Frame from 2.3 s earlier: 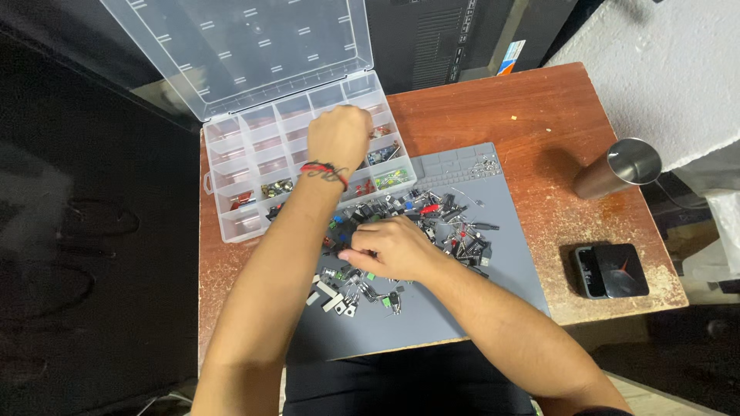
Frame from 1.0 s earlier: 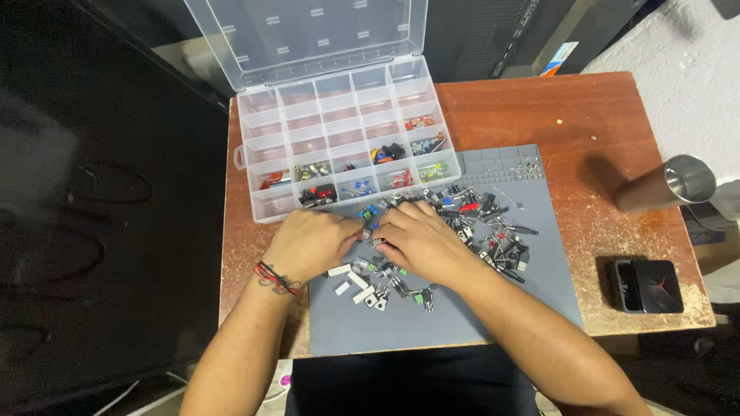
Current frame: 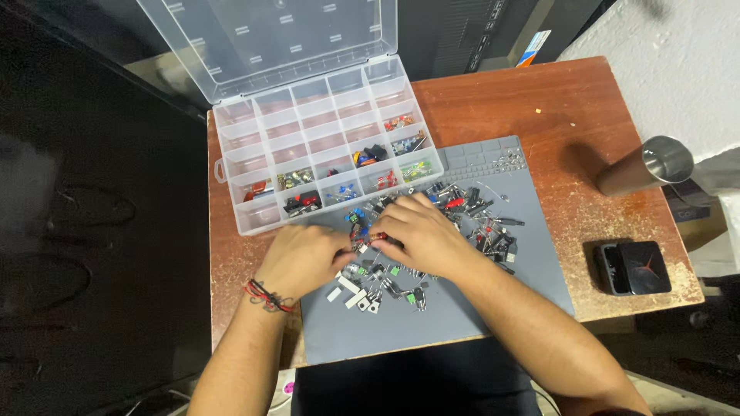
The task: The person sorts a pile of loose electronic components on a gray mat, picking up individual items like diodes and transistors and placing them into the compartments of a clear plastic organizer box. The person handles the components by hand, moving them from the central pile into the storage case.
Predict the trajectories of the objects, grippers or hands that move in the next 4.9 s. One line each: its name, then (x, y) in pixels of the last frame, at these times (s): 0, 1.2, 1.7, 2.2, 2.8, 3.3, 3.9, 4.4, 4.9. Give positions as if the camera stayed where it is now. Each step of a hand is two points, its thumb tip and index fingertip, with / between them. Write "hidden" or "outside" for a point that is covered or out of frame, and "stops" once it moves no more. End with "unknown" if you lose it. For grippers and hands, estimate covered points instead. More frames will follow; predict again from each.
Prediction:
small silver metal component: (362, 246) (390, 205) (383, 209) (379, 212) (377, 224) (377, 217) (375, 220) (377, 222) (375, 216)
left hand: (349, 256)/(341, 257) (356, 255)/(349, 257) (352, 237)/(354, 235) (356, 246)/(361, 230) (369, 228)/(375, 221) (367, 224)/(369, 213) (371, 220)/(376, 215) (373, 225)/(377, 221) (371, 218)/(375, 210)
right hand: (372, 242)/(374, 234) (388, 211)/(386, 200) (391, 212)/(386, 204) (386, 213)/(379, 209) (382, 224)/(380, 220) (387, 216)/(385, 211) (383, 219)/(381, 216) (382, 219)/(379, 220) (384, 213)/(382, 210)

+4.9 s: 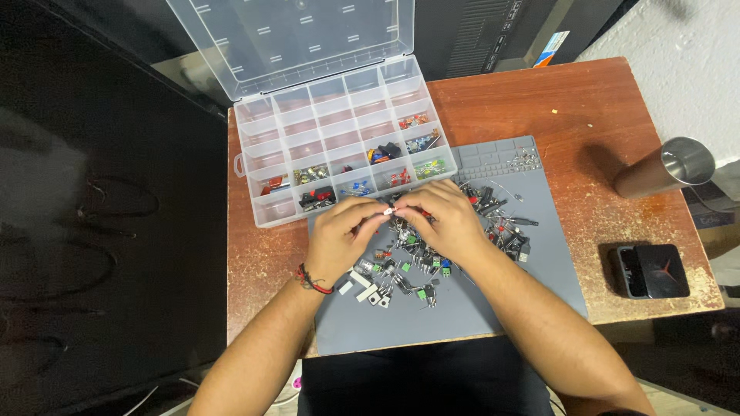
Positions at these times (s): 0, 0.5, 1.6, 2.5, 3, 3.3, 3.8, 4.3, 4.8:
small silver metal component: (388, 211) (424, 171) hidden hidden hidden hidden hidden hidden hidden
left hand: (384, 214)/(389, 206) (372, 207)/(377, 195) (366, 215)/(376, 214) (364, 244)/(363, 233) (362, 245)/(359, 241) (364, 246)/(364, 235) (362, 248)/(361, 233) (367, 246)/(366, 236) (376, 245)/(380, 237)
right hand: (398, 209)/(396, 206) (434, 175)/(433, 170) (437, 119)/(443, 111) (384, 231)/(385, 237) (380, 234)/(386, 229) (380, 258)/(379, 255) (384, 240)/(387, 238) (401, 208)/(394, 200) (401, 204)/(399, 199)

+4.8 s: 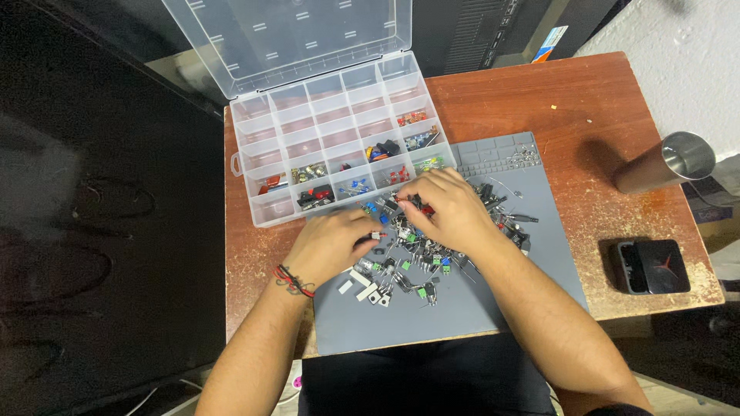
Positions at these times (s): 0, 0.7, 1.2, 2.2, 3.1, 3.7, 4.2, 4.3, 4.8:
left hand: (376, 243)/(380, 235) (369, 239)/(371, 238) (364, 235)/(364, 228) (371, 245)/(368, 243) (369, 242)/(372, 229) stops
right hand: (401, 201)/(398, 196) (405, 200)/(404, 196) (405, 200)/(403, 197) (404, 200)/(402, 197) (405, 201)/(404, 197) (405, 201)/(404, 196) (409, 196)/(397, 190) (409, 193)/(395, 188) (419, 179)/(418, 170)

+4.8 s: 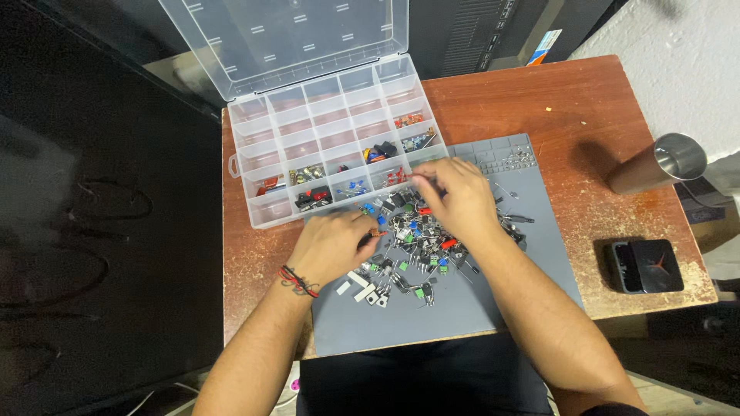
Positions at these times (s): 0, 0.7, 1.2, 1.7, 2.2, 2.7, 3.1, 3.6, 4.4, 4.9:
small flat silvery component: hidden (386, 213) (386, 210) (383, 214) (383, 213) (383, 208) (398, 187) (440, 147) hidden hidden
left hand: (374, 239)/(373, 231) (378, 218)/(380, 213) (373, 212)/(373, 209) (376, 215)/(376, 213) (377, 214)/(377, 214) (376, 211)/(379, 208) (376, 223)/(372, 218) (379, 242)/(376, 227) (374, 239)/(374, 234) (370, 236)/(373, 233)
right hand: (417, 180)/(416, 172) (393, 215)/(389, 207) (391, 218)/(389, 206) (387, 216)/(386, 218) (389, 215)/(388, 216) (389, 208)/(385, 205) (408, 191)/(404, 184) (438, 156)/(437, 139) (423, 119)/(424, 93) (515, 252)/(520, 233)

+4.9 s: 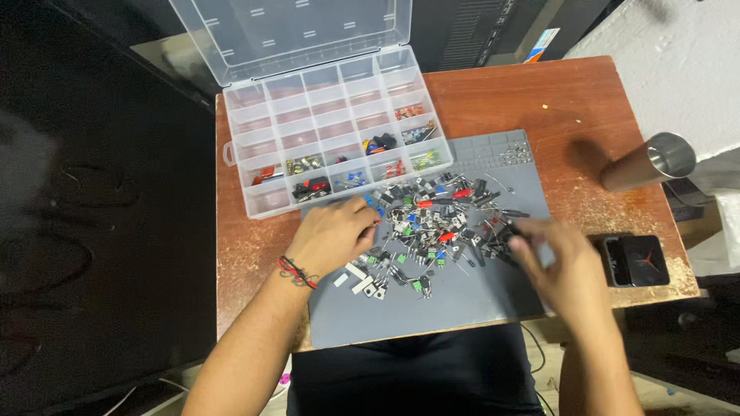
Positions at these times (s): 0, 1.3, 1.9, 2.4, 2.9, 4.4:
left hand: (368, 228)/(372, 224) (367, 222)/(374, 216) (366, 218)/(371, 209) (366, 213)/(372, 202) (364, 216)/(370, 204) (364, 224)/(362, 222)
right hand: (514, 244)/(518, 226) (361, 389)/(337, 331) (355, 329)/(352, 272) (321, 325)/(322, 261) (362, 292)/(385, 233) (416, 283)/(424, 247)

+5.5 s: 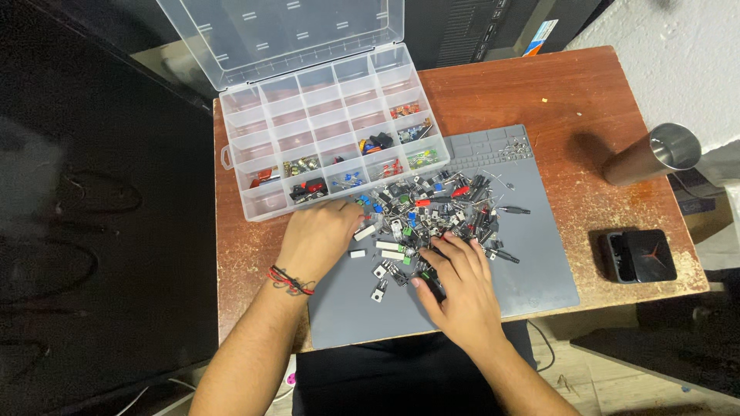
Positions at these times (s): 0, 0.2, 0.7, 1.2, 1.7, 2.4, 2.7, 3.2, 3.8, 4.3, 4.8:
black alligator clip: (506, 255) (506, 255) (506, 255) hidden hidden (513, 254) (507, 249) (521, 220) (511, 252) (400, 206) (417, 194)
left hand: (359, 220)/(350, 223) (362, 219)/(355, 219) (362, 222)/(348, 229) (365, 219)/(355, 221) (375, 221)/(373, 222) (388, 314)/(364, 282) (391, 303)/(360, 275) (401, 266)/(361, 259) (398, 253)/(361, 251) (389, 227)/(389, 210) (404, 202)/(411, 192)
right hand: (417, 279)/(422, 253) (418, 279)/(423, 253) (421, 286)/(421, 262) (482, 274)/(489, 245) (508, 230)/(501, 213) (497, 256)/(498, 245) (492, 251)/(494, 244) (512, 223)/(517, 215) (503, 257)/(511, 245) (401, 210)/(401, 199) (414, 202)/(419, 196)

